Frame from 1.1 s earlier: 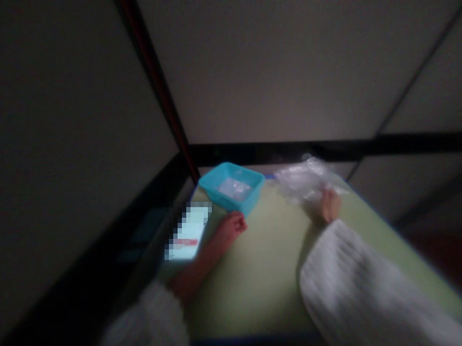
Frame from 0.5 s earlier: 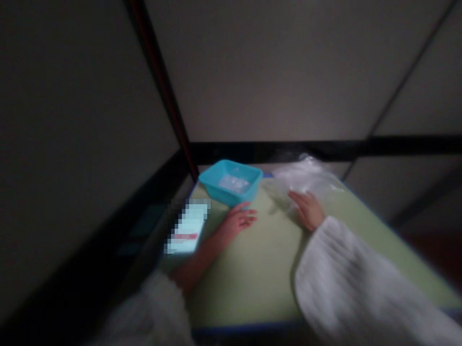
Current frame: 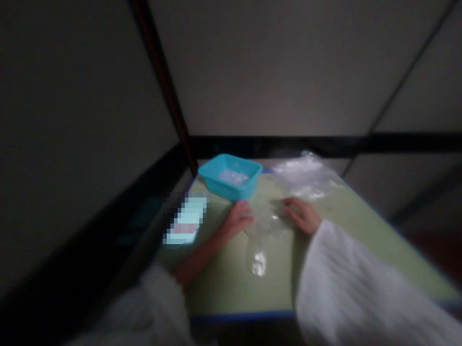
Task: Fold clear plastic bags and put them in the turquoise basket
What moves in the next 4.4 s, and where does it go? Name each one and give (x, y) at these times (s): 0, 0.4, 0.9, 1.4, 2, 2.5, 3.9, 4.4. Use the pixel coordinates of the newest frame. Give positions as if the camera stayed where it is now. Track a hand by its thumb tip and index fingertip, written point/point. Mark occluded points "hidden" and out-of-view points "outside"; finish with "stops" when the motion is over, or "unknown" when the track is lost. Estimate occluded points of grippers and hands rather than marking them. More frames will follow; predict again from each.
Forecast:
clear plastic bag: (266, 227) (267, 226) (266, 225) (267, 233) (259, 229) (279, 200) (262, 245) (270, 243)
left hand: (253, 219)/(249, 207) (247, 213)/(243, 209) (246, 207)/(242, 197) (253, 218)/(251, 211) (243, 206)/(244, 209) (239, 199)/(242, 200) (246, 222)/(249, 222) (285, 281)/(294, 256)
right hand: (286, 212)/(281, 206) (291, 210)/(293, 197) (292, 210)/(290, 198) (291, 202)/(292, 194) (283, 210)/(287, 211) (310, 210)/(305, 211) (291, 284)/(271, 278) (295, 207)/(292, 210)

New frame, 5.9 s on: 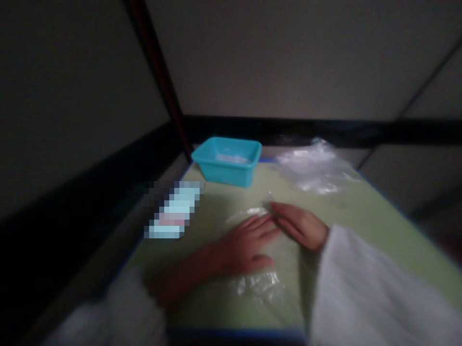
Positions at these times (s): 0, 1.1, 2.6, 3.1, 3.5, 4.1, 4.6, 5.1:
clear plastic bag: (263, 252) (261, 254) (261, 253) (264, 244) (264, 241) stops
left hand: (272, 266)/(283, 231) (275, 268)/(283, 230) (272, 249)/(273, 216) (260, 238)/(261, 208) (258, 233)/(257, 203) (270, 250)/(271, 217) (267, 237)/(269, 224) (266, 236)/(271, 225)
right hand: (280, 222)/(268, 208) (277, 213)/(271, 205) (278, 218)/(274, 199) (283, 209)/(280, 193) (286, 204)/(283, 191) (286, 206)/(280, 193) (343, 164)/(326, 167) (316, 231)/(320, 242)

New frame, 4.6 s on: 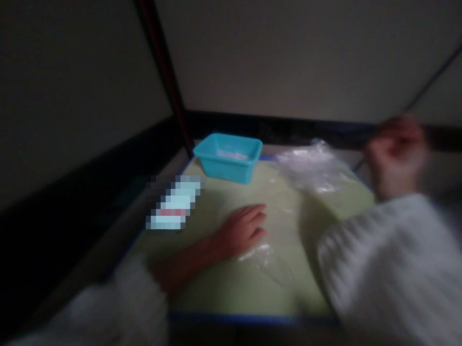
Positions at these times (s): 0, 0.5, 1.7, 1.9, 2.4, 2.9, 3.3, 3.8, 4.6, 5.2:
clear plastic bag: (264, 233) (262, 234) (275, 243) (281, 246) (270, 247) (266, 249) (269, 247) (269, 246) (269, 241) (268, 240)
left hand: (264, 233)/(267, 221) (264, 232)/(269, 222) (266, 221)/(281, 244) (255, 200)/(284, 223) (241, 200)/(239, 186) (262, 229)/(269, 206) (272, 241)/(263, 213) (261, 223)/(261, 203) (248, 214)/(248, 197) (247, 211)/(244, 193)
right hand: (340, 164)/(324, 167) (312, 227)/(315, 238) (305, 209)/(305, 208) (298, 200)/(301, 200) (297, 195)/(297, 191) (269, 231)/(266, 205) (277, 232)/(273, 203) (266, 237)/(266, 206) (284, 220)/(280, 195) (296, 269)/(276, 207)

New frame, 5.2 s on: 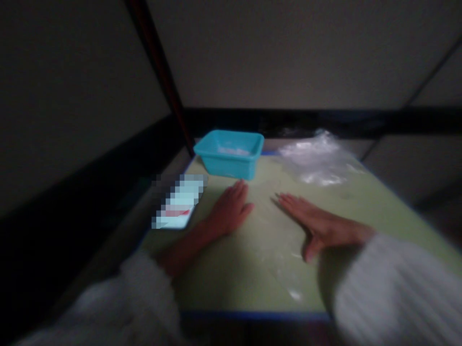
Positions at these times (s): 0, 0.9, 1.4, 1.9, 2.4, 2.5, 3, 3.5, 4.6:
left hand: (251, 206)/(248, 188) (267, 225)/(261, 201) (255, 213)/(249, 190) (269, 226)/(270, 206) (255, 211)/(254, 194) (256, 212)/(255, 194) (274, 229)/(274, 204) (277, 230)/(272, 201) (243, 198)/(241, 192)
right hand: (304, 262)/(281, 201) (281, 283)/(266, 212) (298, 300)/(266, 220) (299, 298)/(267, 223) (305, 304)/(264, 241) (312, 313)/(264, 246) (299, 237)/(289, 201) (280, 208)/(276, 187) (277, 201)/(275, 186)

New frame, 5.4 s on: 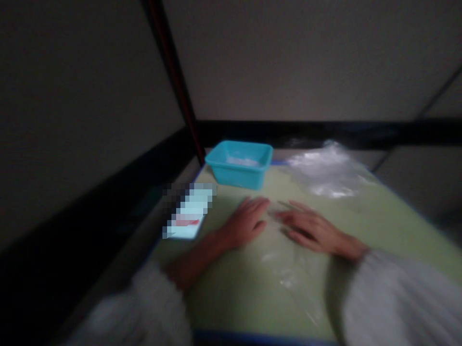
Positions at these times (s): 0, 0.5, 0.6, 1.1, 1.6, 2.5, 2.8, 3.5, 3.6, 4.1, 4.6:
left hand: (264, 224)/(271, 204) (266, 223)/(272, 213) (266, 224)/(271, 209) (254, 209)/(256, 191) (247, 208)/(252, 194) (256, 217)/(262, 201) (264, 229)/(269, 209) (261, 228)/(268, 208) (261, 229)/(269, 209) (262, 228)/(267, 208) (269, 228)/(277, 209)
right hand: (290, 236)/(278, 228) (287, 236)/(276, 228) (286, 238)/(275, 228) (287, 249)/(274, 238) (287, 250)/(275, 237) (293, 230)/(286, 225) (286, 246)/(273, 217) (293, 267)/(275, 232) (297, 269)/(277, 232) (304, 243)/(295, 208) (298, 259)/(279, 221)

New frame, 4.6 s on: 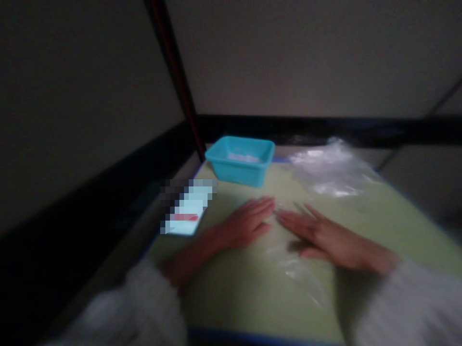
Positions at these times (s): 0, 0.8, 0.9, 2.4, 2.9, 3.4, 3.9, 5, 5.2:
clear plastic bag: (283, 246) (282, 244) (282, 244) (280, 239) (279, 228) (281, 234) (280, 231) (277, 227) (276, 227)
left hand: (270, 226)/(277, 207) (248, 208)/(254, 198) (248, 206)/(252, 195) (281, 238)/(283, 238) (278, 231)/(284, 225) (283, 242)/(289, 241) (278, 233)/(286, 232) (292, 296)/(305, 247) (292, 297)/(303, 247)
right hand: (298, 258)/(280, 219) (298, 259)/(281, 230) (296, 254)/(280, 224) (323, 286)/(310, 295) (302, 227)/(296, 224) (301, 236)/(296, 229) (300, 232)/(294, 209) (308, 220)/(301, 203) (305, 220)/(299, 205)

